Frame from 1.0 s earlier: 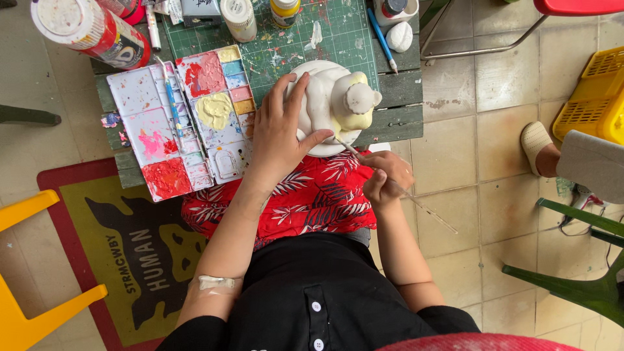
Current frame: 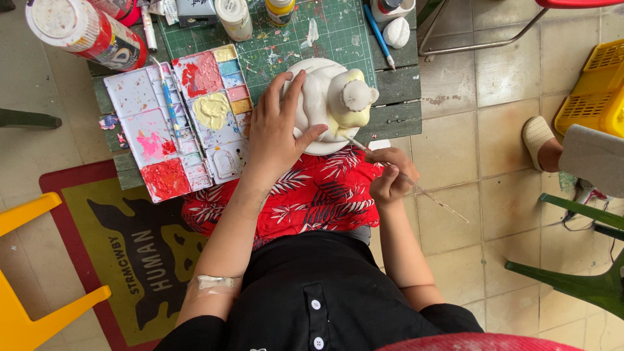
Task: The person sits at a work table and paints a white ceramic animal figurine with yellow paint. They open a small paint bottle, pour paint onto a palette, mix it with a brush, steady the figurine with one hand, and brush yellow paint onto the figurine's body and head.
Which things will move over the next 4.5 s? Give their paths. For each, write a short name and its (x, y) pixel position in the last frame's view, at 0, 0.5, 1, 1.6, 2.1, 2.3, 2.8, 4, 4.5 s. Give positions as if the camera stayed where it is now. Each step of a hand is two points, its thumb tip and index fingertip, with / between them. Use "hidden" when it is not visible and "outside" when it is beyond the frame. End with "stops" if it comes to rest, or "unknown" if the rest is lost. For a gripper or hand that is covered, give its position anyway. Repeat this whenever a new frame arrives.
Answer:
long thin paintbrush: (404, 177) (419, 145) (414, 156) (428, 155) (413, 159) (427, 156) (412, 156) (422, 158) (413, 155)
right hand: (390, 156)/(376, 150) (393, 121)/(396, 129) (398, 127)/(397, 138) (405, 127)/(403, 138) (399, 131)/(398, 140) (403, 131)/(401, 139) (396, 130)/(395, 137) (394, 135)/(397, 132) (393, 136)/(402, 136)

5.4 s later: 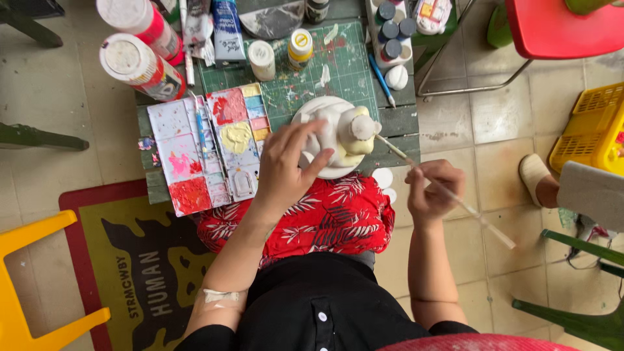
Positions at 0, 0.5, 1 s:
long thin paintbrush: (445, 191) (249, 115) (204, 160)
left hand: (336, 154)/(323, 130) (255, 138)/(266, 137) (204, 177)/(200, 165)
right hand: (414, 158)/(426, 165) outside unknown

